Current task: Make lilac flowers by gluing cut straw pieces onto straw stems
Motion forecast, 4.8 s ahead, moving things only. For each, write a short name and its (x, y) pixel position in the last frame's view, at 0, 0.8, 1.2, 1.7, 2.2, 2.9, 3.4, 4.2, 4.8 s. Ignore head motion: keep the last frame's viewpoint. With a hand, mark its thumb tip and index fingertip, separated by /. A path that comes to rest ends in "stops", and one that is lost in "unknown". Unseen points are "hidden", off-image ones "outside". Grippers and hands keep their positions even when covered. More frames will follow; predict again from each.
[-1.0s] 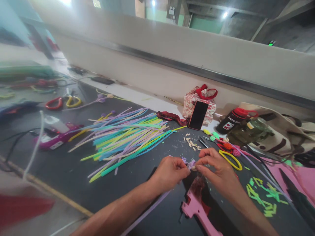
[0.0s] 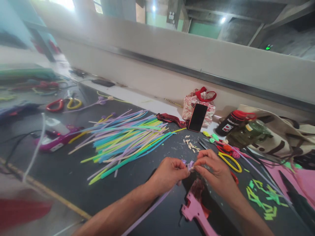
purple stem with lilac flower head: (165, 195) (167, 188) (165, 190) (165, 188) (163, 187) (165, 177) (179, 169) (189, 170) (208, 174)
small cream straw piece: (192, 168) (195, 166) (190, 166) (190, 165) (191, 165) (192, 162) hidden hidden hidden
left hand: (191, 173)/(186, 177) (192, 170)/(184, 174) (190, 170)/(184, 174) (191, 169)/(184, 174) (190, 168)/(186, 173) (187, 165)/(185, 169) (181, 156)/(181, 160) (186, 156)/(180, 167) (183, 144)/(179, 141)
right hand: (198, 167)/(195, 171) (202, 164)/(195, 161) (195, 164)/(192, 166) (195, 162)/(195, 165) (194, 162)/(194, 165) (207, 160)/(200, 155) (196, 166)/(190, 165) (188, 163)/(188, 170) (207, 162)/(209, 169)

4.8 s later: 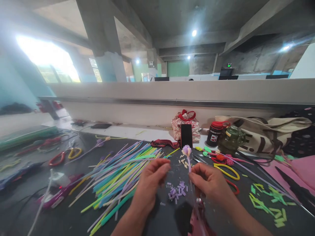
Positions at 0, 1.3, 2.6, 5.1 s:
purple stem with lilac flower head: (192, 185) (187, 195) (168, 194) (176, 207)
left hand: (167, 164)/(165, 162) (184, 172)/(179, 174) (174, 172)/(176, 174) (182, 180)/(180, 189)
right hand: (189, 174)/(192, 181) (191, 163)/(193, 169) (223, 182)/(218, 174) unknown

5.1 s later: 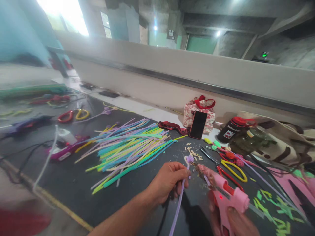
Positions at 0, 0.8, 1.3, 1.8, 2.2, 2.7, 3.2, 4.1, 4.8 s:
purple stem with lilac flower head: (181, 195) (181, 194) (174, 187) (173, 184) (169, 172) (172, 174) (179, 186) (181, 193) (182, 192)
small cream straw piece: hidden hidden hidden hidden hidden (192, 146) (192, 153) (193, 173) (190, 173)
left hand: (192, 171)/(188, 179) (192, 172)/(188, 178) (183, 160)/(182, 166) (181, 159)/(182, 163) (176, 153)/(177, 157) (178, 155)/(179, 161) (187, 161)/(185, 167) (192, 169)/(188, 178) (190, 167)/(186, 181)

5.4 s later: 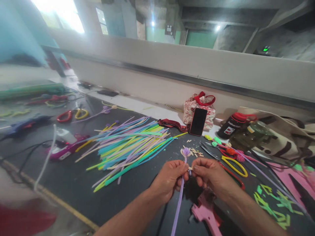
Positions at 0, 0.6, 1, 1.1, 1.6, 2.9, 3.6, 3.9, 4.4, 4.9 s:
purple stem with lilac flower head: (182, 189) (179, 193) (177, 194) (177, 194) (176, 195) (173, 201) (174, 199) (172, 196) (166, 193) (165, 191)
small cream straw piece: (190, 168) (196, 164) (194, 166) (194, 166) (195, 166) (195, 169) (194, 167) (194, 165) (193, 162) (193, 161)
left hand: (190, 163)/(186, 177) (191, 168)/(189, 174) (193, 172)/(192, 178) (193, 173)/(192, 178) (194, 173)/(193, 179) (195, 178)/(195, 185) (195, 177)/(196, 183) (194, 175)/(195, 180) (191, 172)/(193, 177) (190, 172)/(192, 176)
right hand: (192, 168)/(194, 173) (200, 163)/(200, 168) (198, 164)/(197, 169) (198, 164)/(197, 169) (199, 164)/(200, 169) (199, 167)/(199, 172) (197, 165)/(198, 171) (197, 163)/(198, 168) (196, 160)/(195, 165) (195, 160)/(193, 163)

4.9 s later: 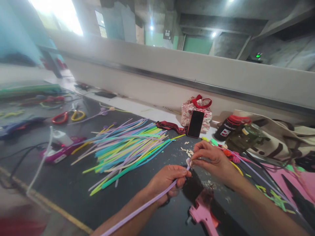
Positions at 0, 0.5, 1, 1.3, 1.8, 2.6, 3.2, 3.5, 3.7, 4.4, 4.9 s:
purple stem with lilac flower head: (164, 193) (170, 191) (175, 184) (175, 182) (180, 196) (180, 200) (175, 195) (174, 196) (177, 197) (196, 180) (198, 176)
left hand: (188, 173)/(190, 177) (188, 166)/(188, 173) (182, 163)/(183, 168) (183, 164)/(182, 169) (193, 182)/(189, 193) (193, 186)/(188, 196) (189, 180)/(186, 189) (189, 182)/(187, 189) (191, 183)/(186, 192) (193, 183)/(195, 186) (194, 179)/(195, 181)
right hand: (193, 161)/(191, 164) (200, 156)/(194, 153) (188, 165)/(192, 164) (186, 169)/(189, 166) (197, 206)/(189, 160) (194, 188)/(188, 173) (201, 194)/(194, 156) (200, 192)/(192, 162) (200, 187)/(192, 168) (210, 204)/(200, 160) (202, 187)/(197, 161)

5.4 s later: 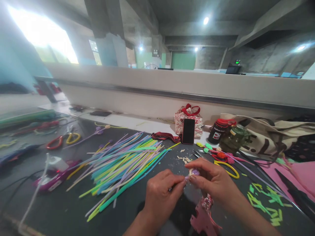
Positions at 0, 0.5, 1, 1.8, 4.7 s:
purple stem with lilac flower head: (187, 178) (179, 182) (169, 200) (169, 192) (165, 199)
left hand: (184, 182)/(185, 183) (184, 180)/(183, 189) (185, 184)/(186, 193) (175, 173)/(177, 185) (184, 170)/(177, 174)
right hand: (189, 179)/(185, 171) (199, 182)/(189, 158) (193, 187)/(184, 175) (202, 165)/(197, 158) unknown

